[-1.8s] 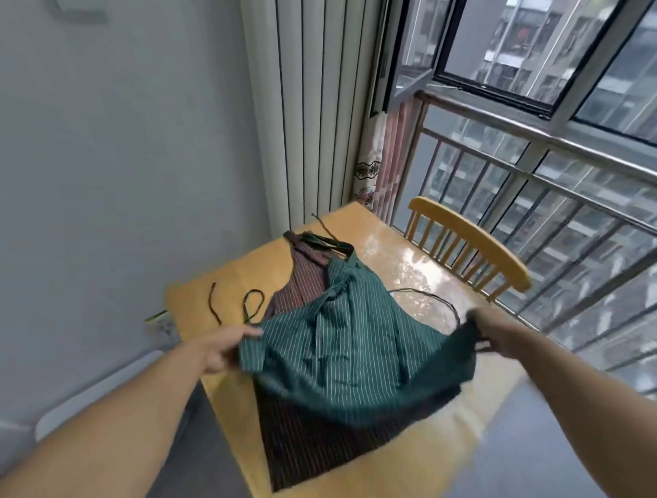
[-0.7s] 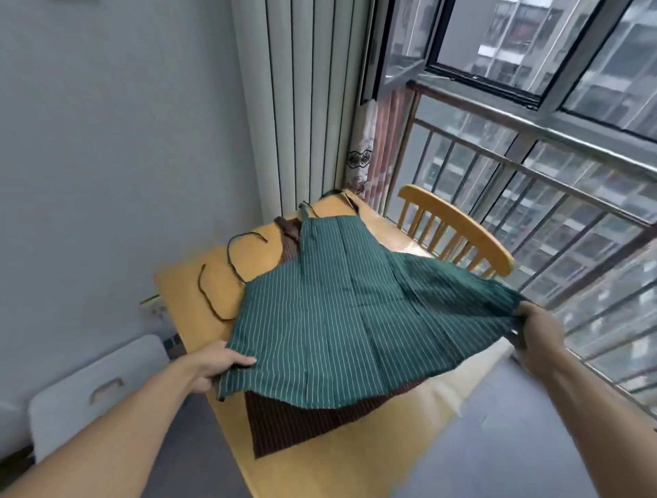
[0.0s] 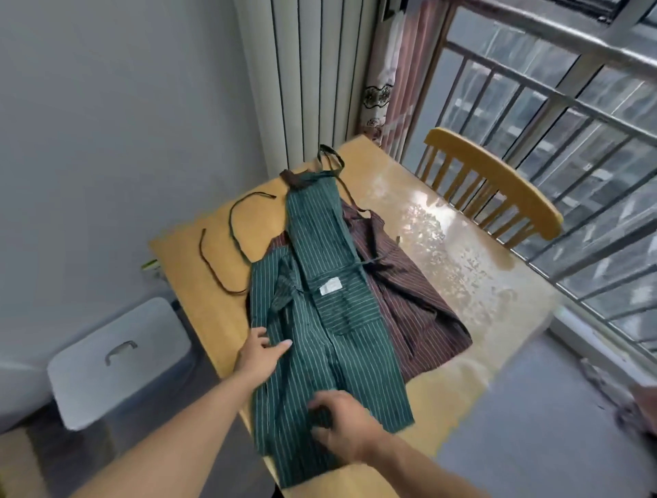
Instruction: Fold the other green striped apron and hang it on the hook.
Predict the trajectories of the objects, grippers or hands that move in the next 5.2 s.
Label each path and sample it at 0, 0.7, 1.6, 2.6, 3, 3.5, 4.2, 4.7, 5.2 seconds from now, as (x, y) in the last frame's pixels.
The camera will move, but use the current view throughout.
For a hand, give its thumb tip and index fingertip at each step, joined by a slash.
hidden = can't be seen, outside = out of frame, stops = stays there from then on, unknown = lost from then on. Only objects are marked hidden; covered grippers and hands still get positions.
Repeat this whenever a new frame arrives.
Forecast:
green striped apron: (328, 329) (323, 315) (322, 312) (321, 324) (340, 187) outside (387, 243) (379, 310) outside
left hand: (289, 338)/(266, 330) (262, 280)/(258, 278) (246, 251)/(250, 263) (284, 368)/(244, 359) (242, 156)/(250, 152) outside (276, 174)/(267, 176) (301, 257)/(297, 263) outside
right hand: (312, 430)/(308, 405) (381, 327)/(386, 332) (393, 326)/(388, 341) (379, 387)/(393, 351) (454, 176)/(449, 141) unknown

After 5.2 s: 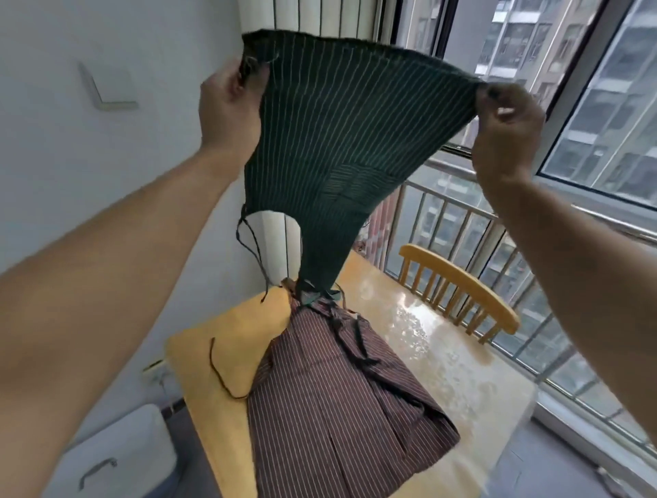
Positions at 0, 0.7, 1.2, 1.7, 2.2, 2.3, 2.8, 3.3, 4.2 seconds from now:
green striped apron: (339, 139) (354, 392) (354, 439) (325, 425) (313, 424) (312, 424) (312, 421) (298, 422) (291, 402)
left hand: (274, 63)/(274, 86) (277, 484)/(298, 485) outside (314, 429)/(312, 445) (291, 430)/(285, 430) (293, 430)/(287, 432) (325, 453)/(324, 438) (304, 432)/(294, 430) (295, 364)/(276, 363)
right hand: (481, 89)/(475, 92) (425, 456)/(442, 446) outside outside/(321, 472) outside/(342, 484) outside/(360, 483) outside outside/(303, 497) (302, 385)/(308, 371)

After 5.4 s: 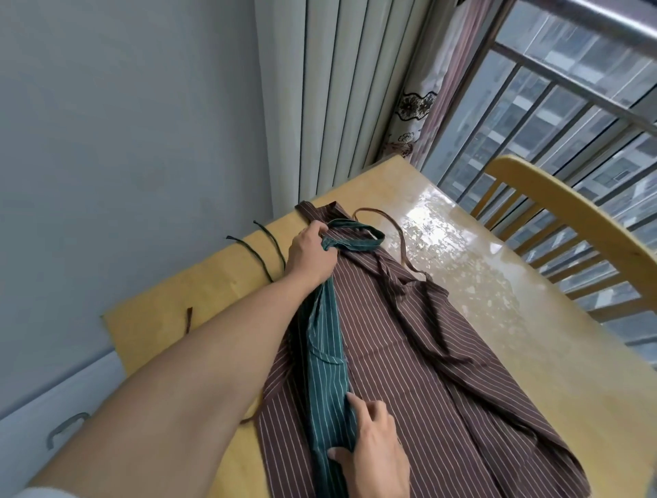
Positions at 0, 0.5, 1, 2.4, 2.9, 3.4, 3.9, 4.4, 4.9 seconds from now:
green striped apron: (326, 370) (327, 372) (322, 373) (320, 354) (336, 432) (348, 488) outside outside outside
left hand: (327, 248)/(325, 230) (323, 234)/(314, 246) (334, 270)/(318, 262) (300, 272)/(311, 257) (345, 344)/(348, 315) outside outside outside outside
right hand: (327, 440)/(348, 380) (326, 440)/(350, 379) (332, 420)/(357, 389) (292, 409)/(301, 377) (348, 465)/(354, 439) outside outside outside outside

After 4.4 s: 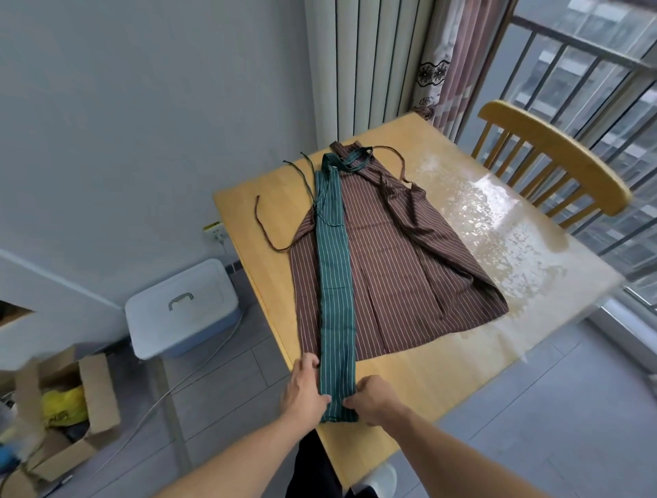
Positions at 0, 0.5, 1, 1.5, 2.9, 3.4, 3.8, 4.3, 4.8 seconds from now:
green striped apron: (336, 287) (344, 269) (362, 315) (358, 306) (349, 291) (351, 290) (354, 293) (350, 287) (346, 272)
left hand: (323, 394)/(321, 364) (351, 308)/(355, 307) (393, 372)/(392, 342) (374, 351)/(370, 344) (318, 263)/(335, 252) (276, 273)/(280, 272) (236, 296)/(236, 290) (345, 312)/(359, 289) (325, 309)/(361, 293)
right hand: (345, 402)/(354, 402) (373, 311)/(358, 310) (369, 313)/(368, 317) (348, 253)/(357, 261) (351, 267)/(344, 266) (360, 304)/(359, 286) (360, 324)/(382, 334) (358, 353)/(361, 320) (362, 317)/(363, 312)

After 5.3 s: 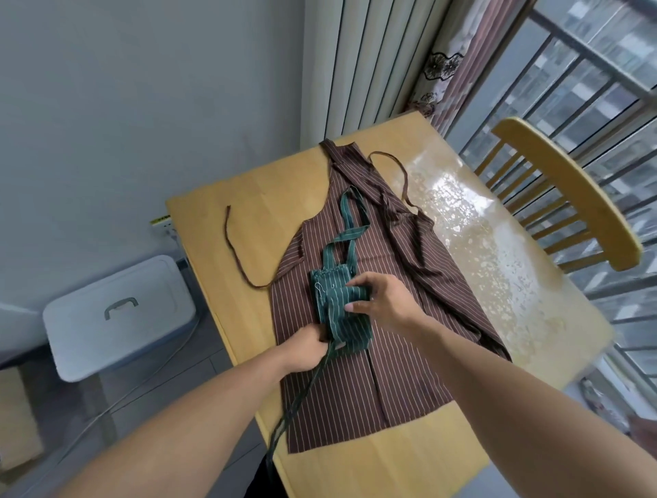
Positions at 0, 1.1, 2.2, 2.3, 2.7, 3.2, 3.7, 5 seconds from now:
green striped apron: (341, 308) (337, 304) (332, 283) (332, 282) (337, 282) (363, 270) (401, 260) (479, 314)
left hand: (344, 342)/(352, 334) (330, 309)/(316, 307) (328, 286)/(312, 278) (324, 284)/(308, 275) (325, 277)/(318, 273) (365, 270)/(368, 267) (404, 250)/(400, 262) (486, 345)/(501, 286)
right hand: (347, 308)/(348, 289) (345, 278)/(352, 261) (334, 269)/(341, 261) (335, 271)/(343, 258) (333, 266)/(357, 276) (353, 258)/(362, 254) (434, 276)/(433, 288) (510, 286)/(499, 286)

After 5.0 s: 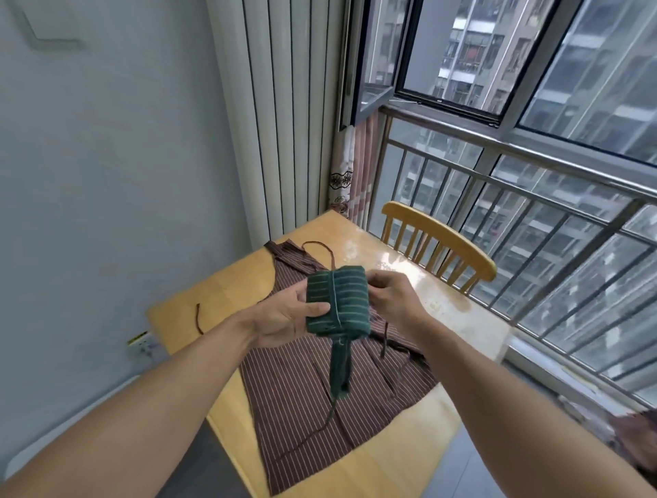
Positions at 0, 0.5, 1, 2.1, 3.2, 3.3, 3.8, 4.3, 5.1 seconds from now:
green striped apron: (339, 303) (332, 288) (337, 295) (342, 362) (340, 305) (340, 304) (345, 326) (309, 388) (326, 401)
left hand: (331, 310)/(347, 287) (329, 286)/(338, 291) (337, 293)/(340, 298) (353, 357)/(355, 350) (334, 293)/(350, 306) (332, 293)/(343, 305) (336, 308)/(331, 294) (297, 376)/(297, 370) (333, 387)/(333, 384)
right hand: (352, 286)/(350, 288) (337, 307)/(335, 307) (345, 305)/(342, 313) (350, 312)/(371, 320) (357, 326)/(363, 340) (360, 325)/(366, 338) (367, 311)/(370, 326) (323, 383)/(324, 395) (340, 396)/(337, 395)

